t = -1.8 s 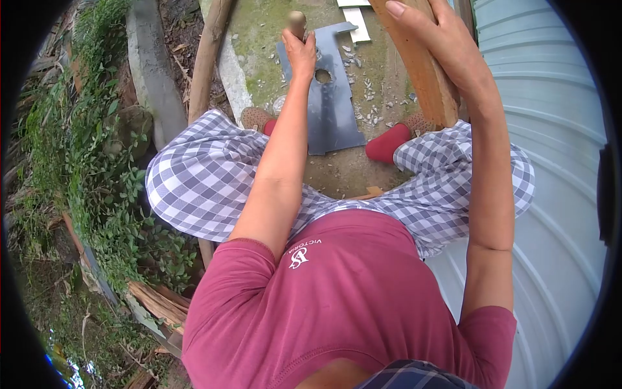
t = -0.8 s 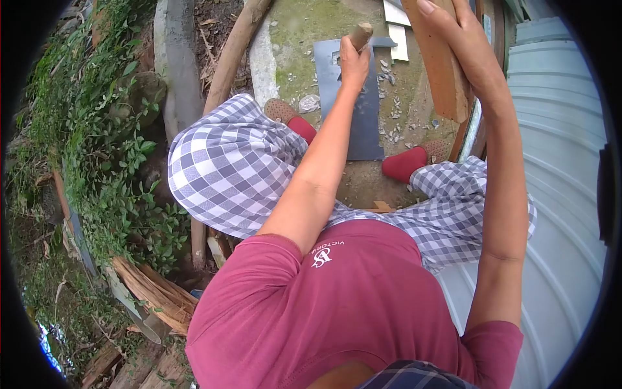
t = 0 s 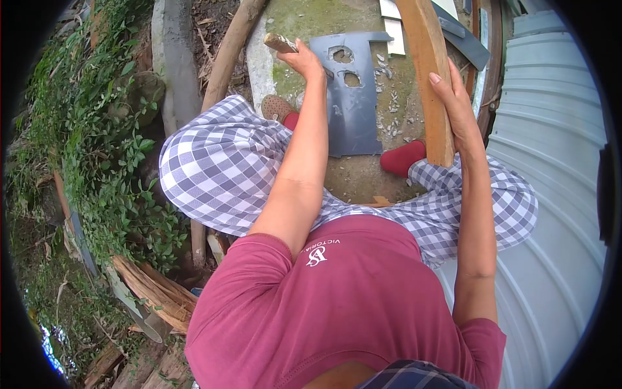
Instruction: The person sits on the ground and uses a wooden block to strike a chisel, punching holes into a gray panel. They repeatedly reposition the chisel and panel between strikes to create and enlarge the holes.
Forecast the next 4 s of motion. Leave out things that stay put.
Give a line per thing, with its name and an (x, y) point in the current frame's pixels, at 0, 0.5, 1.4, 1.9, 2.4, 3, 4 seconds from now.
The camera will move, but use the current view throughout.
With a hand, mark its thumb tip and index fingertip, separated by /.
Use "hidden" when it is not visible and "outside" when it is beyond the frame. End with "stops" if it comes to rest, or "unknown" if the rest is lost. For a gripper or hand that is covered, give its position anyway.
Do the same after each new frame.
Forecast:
wooden-handled chisel: (300, 53) (306, 50) (328, 50) (327, 51) (298, 63) (290, 91) (305, 56)
long wooden block: (427, 64) (429, 69) (394, 24) (377, 23) (401, 74) (422, 95) (420, 89)
left hand: (298, 40)/(280, 47) (309, 39)/(290, 44) (337, 41)/(318, 37) (336, 40)/(316, 35) (296, 49)/(281, 51) (276, 81)/(275, 88) (306, 43)/(284, 42)

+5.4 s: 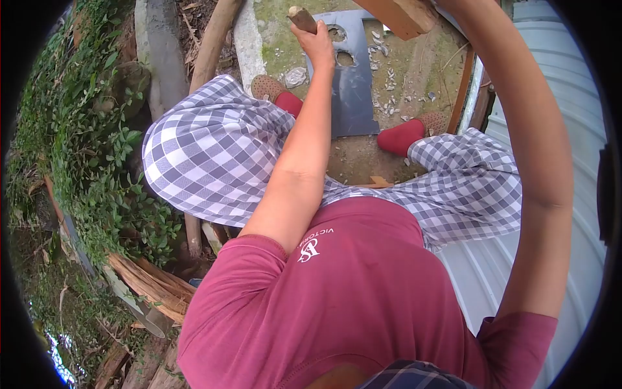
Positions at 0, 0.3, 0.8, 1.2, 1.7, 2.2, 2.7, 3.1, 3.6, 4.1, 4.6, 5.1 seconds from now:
wooden-handled chisel: (312, 32) (313, 35) (282, 59) (279, 56) (294, 38) (306, 35) (317, 29) (325, 31) (333, 31) (325, 32) (285, 52) (299, 42)
long wooden block: (384, 7) (347, 21) (426, 57) (447, 71) (447, 72) (443, 70) (453, 28) (365, 17) (378, 6) (385, 31) (416, 65) (422, 64)
left hand: (321, 22)/(298, 20) (322, 20)/(298, 17) (279, 49)/(271, 54) (274, 43)/(267, 51) (297, 23)/(272, 29) (309, 19)/(280, 24) (325, 18)/(302, 20) (336, 18)/(318, 16) (346, 21)/(329, 19) (336, 26)/(318, 21) (287, 40)/(272, 42) (304, 30)/(281, 29)
right hand: outside (343, 33)/outside (426, 53)/(426, 31) (457, 73)/(449, 58) (455, 75)/(448, 60) (452, 75)/(447, 62) outside (360, 31)/outside (363, 5)/outside (379, 48)/(392, 13) (418, 75)/(428, 59) (424, 78)/(435, 61)

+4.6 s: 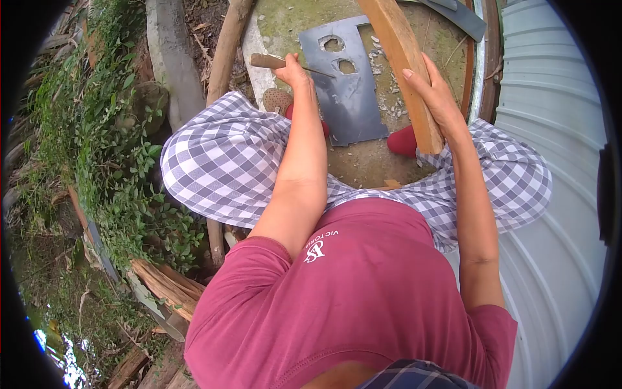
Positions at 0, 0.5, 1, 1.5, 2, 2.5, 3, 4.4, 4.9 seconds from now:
wooden-handled chisel: (291, 65) (301, 55) (313, 54) (315, 55) (314, 54) (314, 54) (303, 60) (362, 58) (294, 56)
long wooden block: (406, 63) (412, 61) (379, 19) (282, 17) (292, 10) (291, 35) (374, 34) (426, 65) (422, 65)
left hand: (290, 54)/(278, 56) (303, 43)/(283, 44) (312, 42)/(286, 50) (315, 43)/(296, 49) (315, 43)/(294, 49) (316, 42)/(297, 46) (303, 50)/(285, 53) (374, 59)/(360, 48) (287, 38)/(280, 43)
right hand: (407, 72)/(420, 55) (412, 74)/(427, 56) outside (247, 33)/outside (219, 11)/outside (254, 46)/outside (361, 41)/(375, 4) (428, 77)/(438, 62) (423, 76)/(435, 62)

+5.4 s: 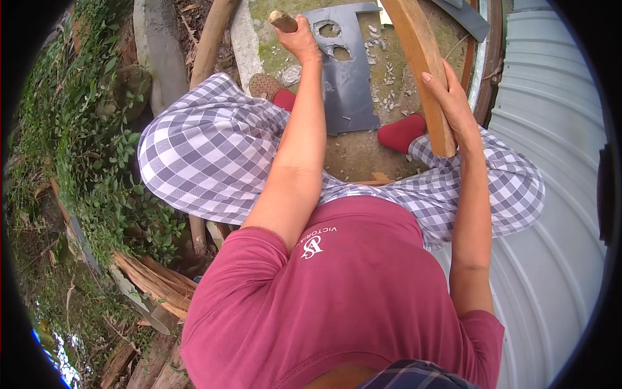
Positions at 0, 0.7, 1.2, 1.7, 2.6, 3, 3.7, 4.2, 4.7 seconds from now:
wooden-handled chisel: (297, 32) (300, 34) (303, 29) (282, 55) (295, 31) (295, 30) (303, 23) (303, 36) (295, 29)
long wooden block: (425, 63) (286, 10) (319, 8) (365, 29) (419, 61) (415, 62) outside outside (454, 67)
left hand: (300, 16)/(291, 18) (308, 18)/(296, 18) (310, 18)/(298, 17) (274, 46)/(273, 49) (298, 18)/(280, 16) (295, 15)/(273, 17) (309, 8)/(288, 10) (305, 21)/(284, 21) (297, 16)/(272, 16)
right hand: (424, 72)/(435, 58) (300, 25)/outside (246, 14)/outside (351, 44)/(370, 6) (422, 83)/(434, 70) (417, 82)/(430, 68) outside (296, 21)/outside (455, 83)/(470, 64)

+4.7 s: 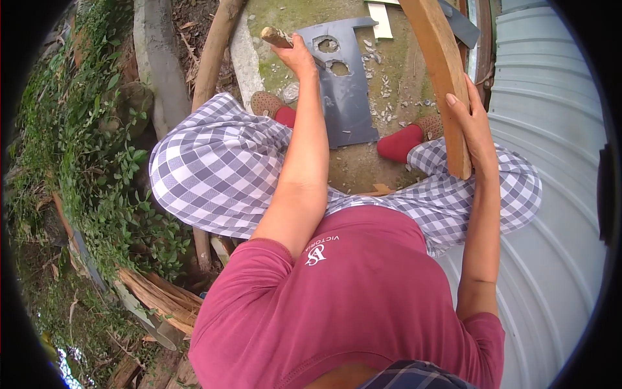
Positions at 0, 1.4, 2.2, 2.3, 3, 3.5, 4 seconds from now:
wooden-handled chisel: (294, 48) (308, 43) (293, 42) (295, 40) (330, 40) (329, 40) (334, 47)
long wooden block: (445, 78) (320, 29) (432, 66) (438, 68) (448, 68) (449, 70) (443, 72)
left hand: (295, 34)/(271, 35) (317, 27)/(301, 27) (298, 29)/(281, 31) (303, 29)/(288, 28) (342, 43)/(329, 30) (342, 39)/(327, 28) (349, 47)/(335, 34)
right hand: (447, 93)/(461, 73) (325, 49)/(316, 5) (434, 82)/(448, 64) (442, 83)/(453, 68) (452, 82)/(458, 69) (451, 84)/(457, 70) (447, 86)/(452, 69)

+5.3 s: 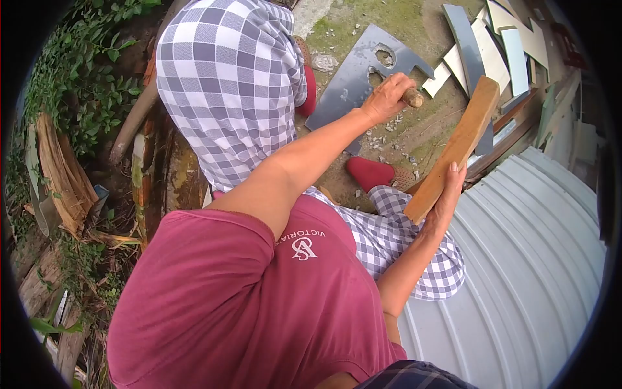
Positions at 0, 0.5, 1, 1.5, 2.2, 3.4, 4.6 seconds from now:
wooden-handled chisel: (396, 89) (397, 88) (400, 88) (403, 84) (403, 70) (407, 64) (380, 26)
long wooden block: (457, 153) (455, 150) (447, 145) (423, 134) (512, 140) (474, 96) (451, 137)
left hand: (406, 100)/(413, 86) (406, 99)/(413, 83) (409, 100)/(418, 86) (411, 94)/(418, 79) (414, 82)/(415, 66) (418, 75)/(419, 61) (390, 27)/(382, 18)
right hand: (454, 163)/(461, 153) (451, 159)/(459, 149) (442, 160)/(452, 150) (417, 144)/(436, 139) (487, 151)/(505, 144) (444, 112)/(473, 108) (448, 147)/(453, 136)

